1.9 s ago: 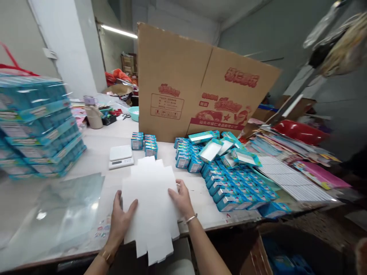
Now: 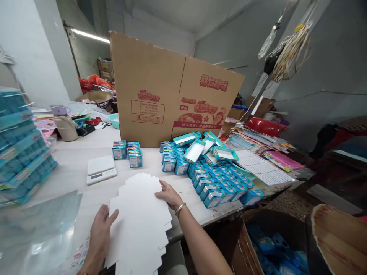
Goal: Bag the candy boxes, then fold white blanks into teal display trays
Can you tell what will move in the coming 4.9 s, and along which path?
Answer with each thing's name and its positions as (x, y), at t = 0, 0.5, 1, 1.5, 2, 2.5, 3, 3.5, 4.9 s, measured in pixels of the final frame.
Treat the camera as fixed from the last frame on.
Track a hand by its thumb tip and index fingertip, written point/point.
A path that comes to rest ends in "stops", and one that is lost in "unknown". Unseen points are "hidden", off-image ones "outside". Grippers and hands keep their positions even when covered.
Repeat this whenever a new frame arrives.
stack of white cardboard blanks: (139, 222) (142, 221) (138, 225) (141, 227) (142, 232) (142, 239) (143, 239) (148, 236) (139, 253)
white and teal tray blank: hidden hidden hidden hidden hidden hidden hidden (145, 232) (146, 240)
left hand: (117, 208)/(106, 202) (124, 207)/(124, 205) (114, 198)/(117, 187) (116, 201)/(117, 193) (131, 201)/(131, 191) (128, 197)/(126, 191) (132, 204)/(133, 196) (123, 204)/(118, 194) (135, 189)/(138, 185)
right hand: (156, 194)/(157, 181) (163, 189)/(160, 180) (158, 190)/(159, 178) (159, 188)/(158, 181) (147, 194)/(144, 186) (145, 196)/(143, 186) (142, 195)/(139, 192) (157, 194)/(159, 187) (144, 193)/(145, 192)

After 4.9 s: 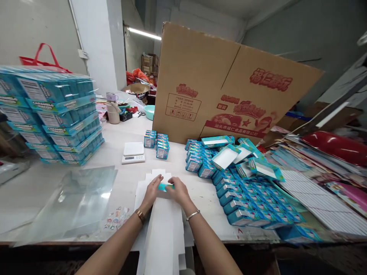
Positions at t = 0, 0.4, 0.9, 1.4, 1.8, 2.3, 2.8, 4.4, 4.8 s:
white and teal tray blank: (164, 229) (164, 213) (171, 195) (169, 206) (159, 213) (159, 212) (164, 213) (157, 223) (155, 222)
right hand: (167, 185)/(168, 183) (164, 188)/(165, 190) (174, 190)/(175, 191) (168, 200)/(169, 192) (171, 197)/(170, 196) (171, 198)/(170, 199) (163, 196)/(157, 187) (167, 193)/(164, 189) (177, 203)/(175, 196)

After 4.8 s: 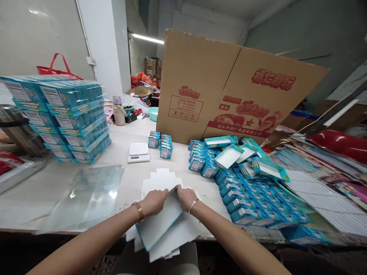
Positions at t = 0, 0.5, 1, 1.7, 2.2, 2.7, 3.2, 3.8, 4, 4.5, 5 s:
white and teal tray blank: (161, 218) (159, 213) (158, 214) (248, 144) stops
white and teal tray blank: hidden hidden hidden (170, 208) (166, 199) (172, 195) (170, 207) (167, 209) (171, 195) (168, 224) (165, 219)
left hand: (161, 202)/(167, 196) (160, 208)/(162, 199) (145, 203)/(150, 206) (149, 194)/(139, 182) (153, 214)/(141, 193) (139, 195)/(128, 188) (156, 191)/(145, 182) (153, 189)/(133, 182) (148, 185)/(134, 176) (149, 193)/(157, 183) (165, 180)/(166, 182)
right hand: (181, 200)/(179, 194) (170, 200)/(172, 197) (169, 200)/(170, 201) (205, 176)/(212, 168) (181, 193)/(185, 185) (199, 186)/(201, 181) (192, 202)/(194, 193) (187, 202)/(187, 199) (194, 202)/(194, 196) (193, 196)/(191, 183) (183, 179)/(180, 185)

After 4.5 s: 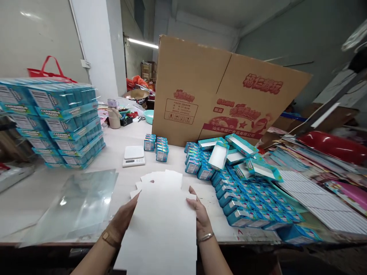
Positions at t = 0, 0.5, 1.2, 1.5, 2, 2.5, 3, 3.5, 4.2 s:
white and teal tray blank: (162, 229) (160, 225) (160, 230) (162, 231) (150, 227) (156, 215) (153, 217) (160, 206) (160, 226)
left hand: (142, 197)/(151, 187) (160, 183)/(161, 186) (159, 182)/(160, 178) (158, 182)/(158, 178) (164, 199)/(165, 190) (154, 204)/(161, 195) (146, 205)/(149, 207) (144, 176)/(139, 160) (155, 197)/(152, 185)
right hand: (188, 199)/(186, 185) (178, 182)/(175, 188) (163, 190)/(162, 186) (162, 190)/(161, 188) (172, 191)/(171, 188) (166, 205)/(167, 200) (168, 202)/(168, 203) (164, 189)/(159, 171) (162, 187)/(163, 186)

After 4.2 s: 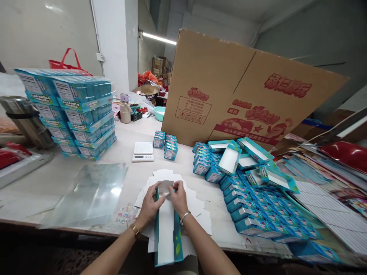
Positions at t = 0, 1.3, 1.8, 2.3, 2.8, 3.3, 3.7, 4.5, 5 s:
white and teal tray blank: (167, 224) (162, 222) (160, 212) (160, 210) (158, 205) (205, 152) (253, 156) stops
white and teal tray blank: hidden hidden hidden hidden hidden (183, 214) (175, 214) (173, 210) (172, 225)
left hand: (164, 196)/(161, 183) (166, 197)/(163, 184) (157, 203)/(166, 192) (147, 199)/(150, 202) (147, 218)/(148, 220) (166, 202)/(165, 180) (161, 211)/(149, 192) (162, 210)/(152, 193) (159, 207)/(149, 191)
right hand: (171, 186)/(171, 184) (171, 195)/(169, 189) (172, 202)/(172, 195) (172, 197)/(171, 197) (172, 196)/(173, 193) (229, 160)/(228, 159) (195, 197)/(203, 191) (189, 200)/(200, 192) (194, 202)/(197, 204)

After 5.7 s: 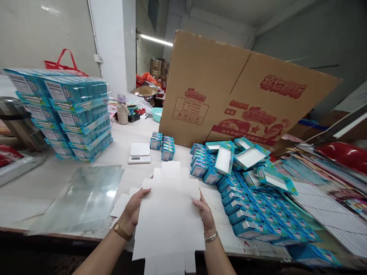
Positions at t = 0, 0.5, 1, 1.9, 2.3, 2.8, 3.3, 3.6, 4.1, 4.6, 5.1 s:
white and teal tray blank: (169, 220) (166, 226) (162, 230) (165, 236) (147, 226) (151, 219) (152, 219) (163, 217) (164, 226) (163, 224) (163, 230)
left hand: (153, 190)/(164, 188) (147, 191)/(158, 184) (162, 187)/(164, 189) (163, 185)/(164, 181) (160, 203)/(164, 191) (153, 212)/(157, 200) (138, 208)/(143, 209) (151, 188)/(153, 172) (159, 203)/(160, 188) (161, 201)/(155, 182) (160, 202)/(158, 186)
right hand: (193, 200)/(195, 185) (192, 193)/(185, 184) (179, 191)/(183, 184) (166, 194)/(165, 192) (176, 200)/(176, 196) (165, 208)/(165, 199) (167, 206)/(166, 204) (162, 192)/(157, 176) (168, 191)/(166, 190) (176, 187)/(172, 186) (162, 196)/(160, 191)

